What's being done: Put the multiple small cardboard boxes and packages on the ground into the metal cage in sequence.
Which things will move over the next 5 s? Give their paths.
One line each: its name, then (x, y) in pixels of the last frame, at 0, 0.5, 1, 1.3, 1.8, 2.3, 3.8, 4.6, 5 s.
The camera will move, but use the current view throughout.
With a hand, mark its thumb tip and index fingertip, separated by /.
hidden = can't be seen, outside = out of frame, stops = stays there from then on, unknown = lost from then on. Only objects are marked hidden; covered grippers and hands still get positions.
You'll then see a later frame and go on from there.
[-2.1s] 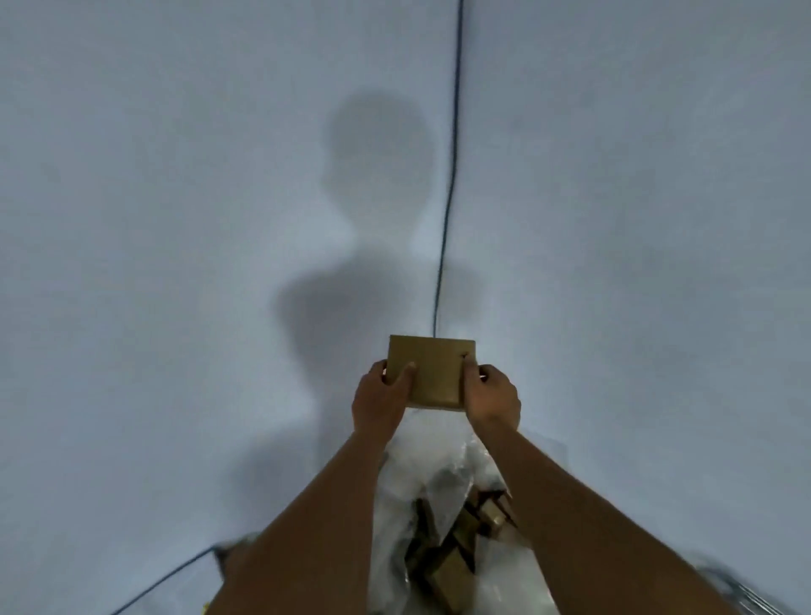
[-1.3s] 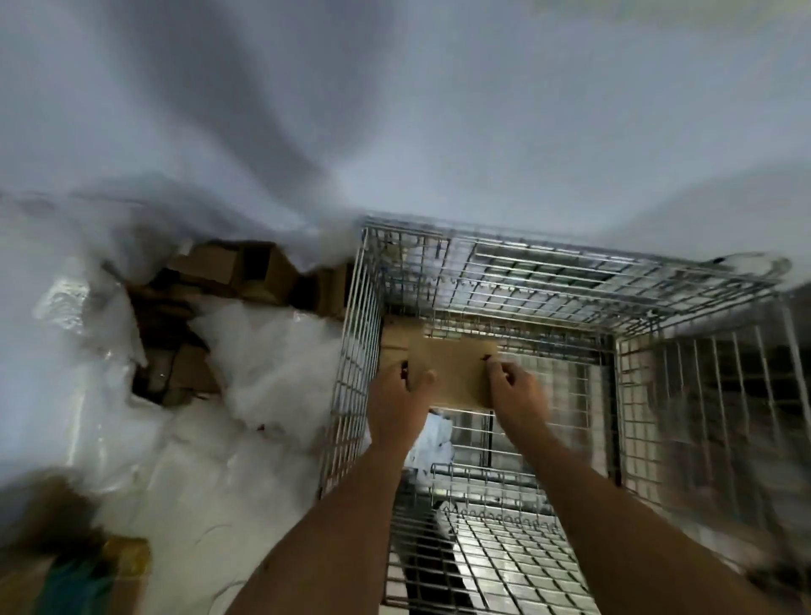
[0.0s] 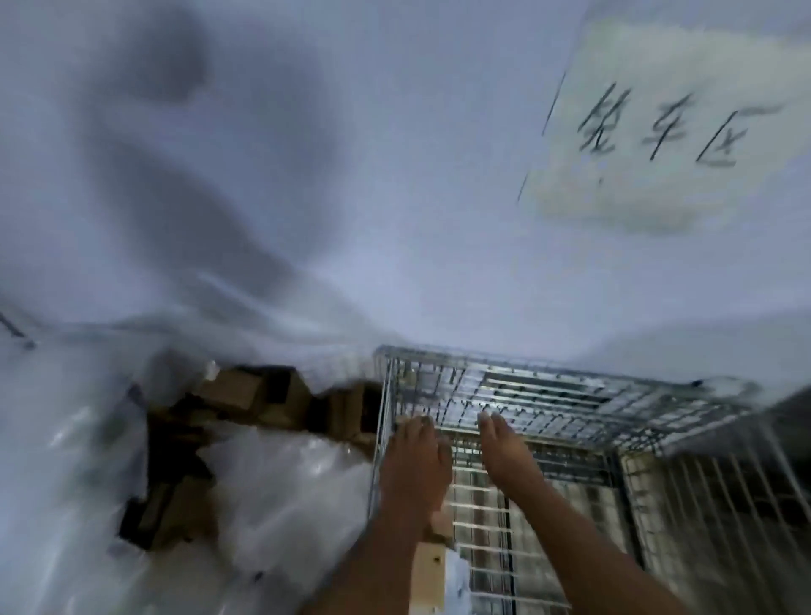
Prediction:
white mailer with yellow sticker: hidden hidden outside outside outside outside outside (495, 415) (477, 480)
left hand: (442, 433)/(429, 414) outside unknown
right hand: (479, 412)/(485, 416) outside unknown

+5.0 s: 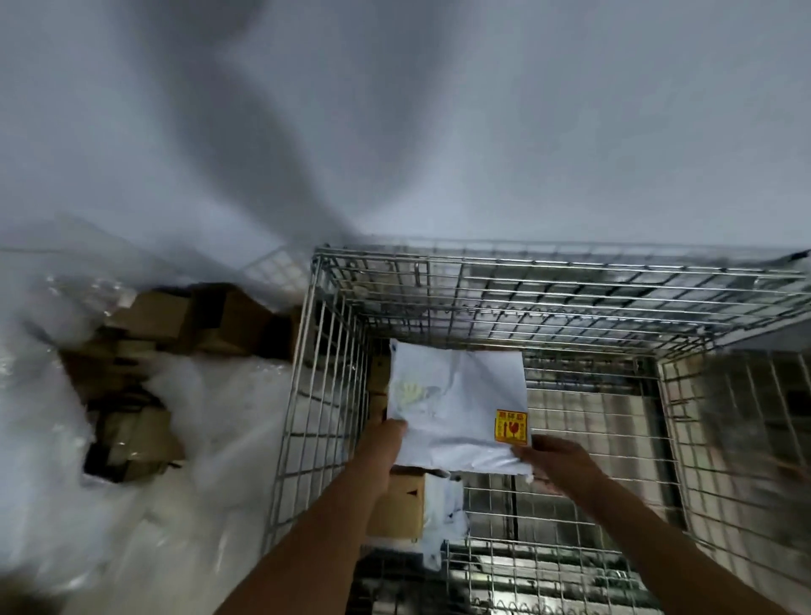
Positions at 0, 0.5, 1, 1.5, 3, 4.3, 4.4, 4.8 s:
white mailer with yellow sticker: (459, 408) (401, 402) (391, 396) (389, 393) hidden hidden hidden hidden
left hand: (404, 424)/(397, 420) (393, 430)/(386, 421) (380, 413)/(379, 399) (375, 408)/(365, 399) unknown
right hand: (514, 454)/(514, 448) (415, 405)/(423, 401) (393, 417)/(407, 400) (385, 412)/(412, 401) unknown

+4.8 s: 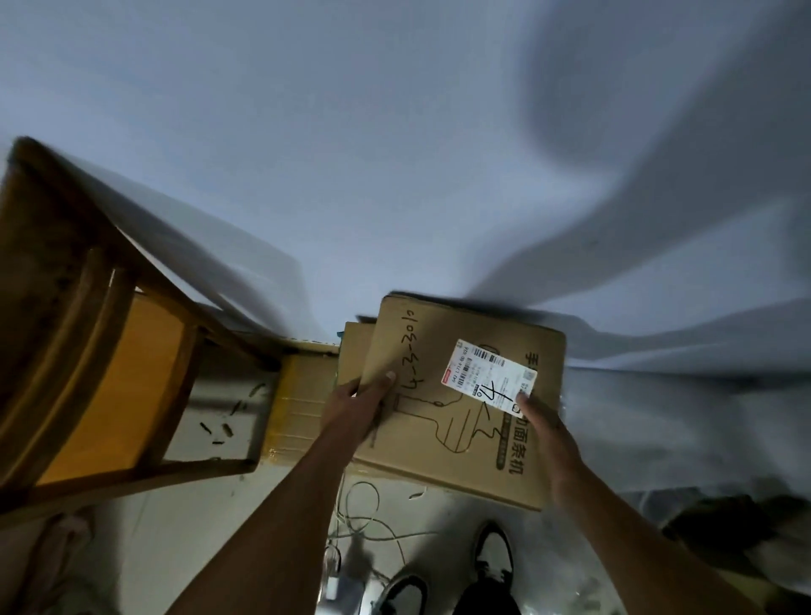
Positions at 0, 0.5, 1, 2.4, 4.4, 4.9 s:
printed cardboard box marked 4-3-3010: (461, 399) outside hidden outside hidden hidden
cardboard box marked 2-4: (356, 351) (356, 351) (356, 351) (356, 351) (356, 351) (419, 393)
left hand: (395, 373)/(382, 387) outside/(734, 529) unknown
right hand: (516, 397)/(505, 412) outside unknown

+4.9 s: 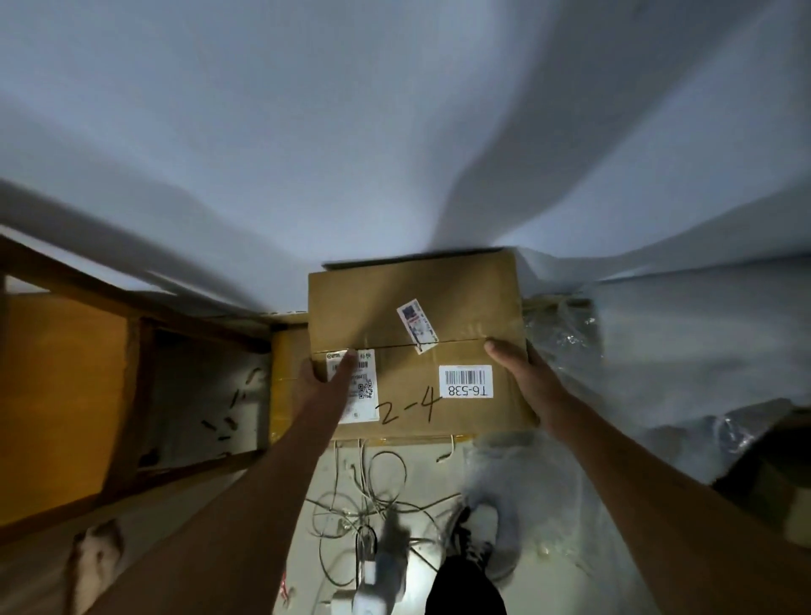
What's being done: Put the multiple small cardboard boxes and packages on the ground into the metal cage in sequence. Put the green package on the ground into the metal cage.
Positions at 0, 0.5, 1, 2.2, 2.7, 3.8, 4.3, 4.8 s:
cardboard box marked 2-4: (418, 346) outside hidden outside hidden hidden hidden hidden
large plain green package: hidden (426, 348) (426, 348) (426, 348) (426, 348) (426, 348) (426, 348) (400, 347)
left hand: (356, 355)/(341, 362) (786, 516)/(662, 498) unknown
right hand: (482, 343)/(486, 340) outside unknown

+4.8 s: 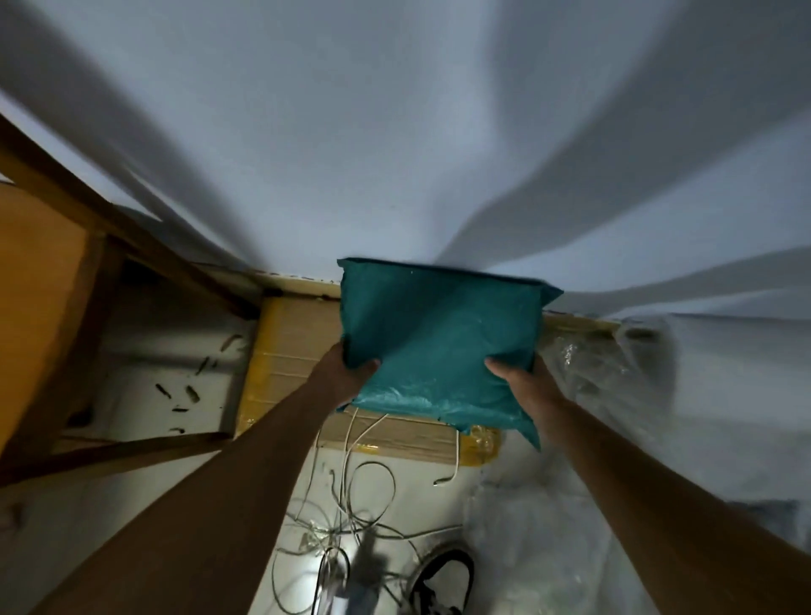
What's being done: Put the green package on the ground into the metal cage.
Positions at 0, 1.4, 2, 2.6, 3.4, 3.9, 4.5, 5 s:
green package with white label: (426, 364) (426, 364) (426, 364) (426, 364) (426, 364) (426, 364) (426, 364) (434, 348)

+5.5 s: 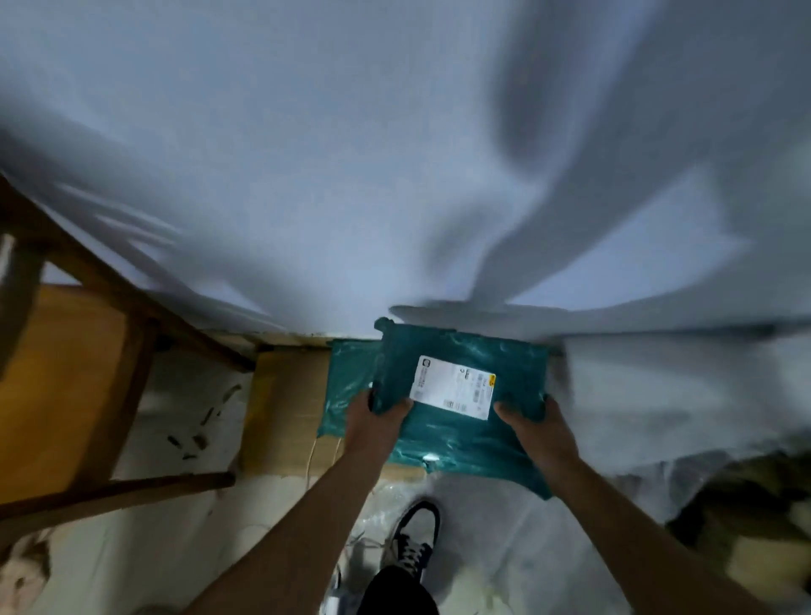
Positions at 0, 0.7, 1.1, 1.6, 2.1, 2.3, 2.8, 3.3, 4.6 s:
green package with white label: (461, 401) hidden hidden hidden outside outside outside hidden hidden

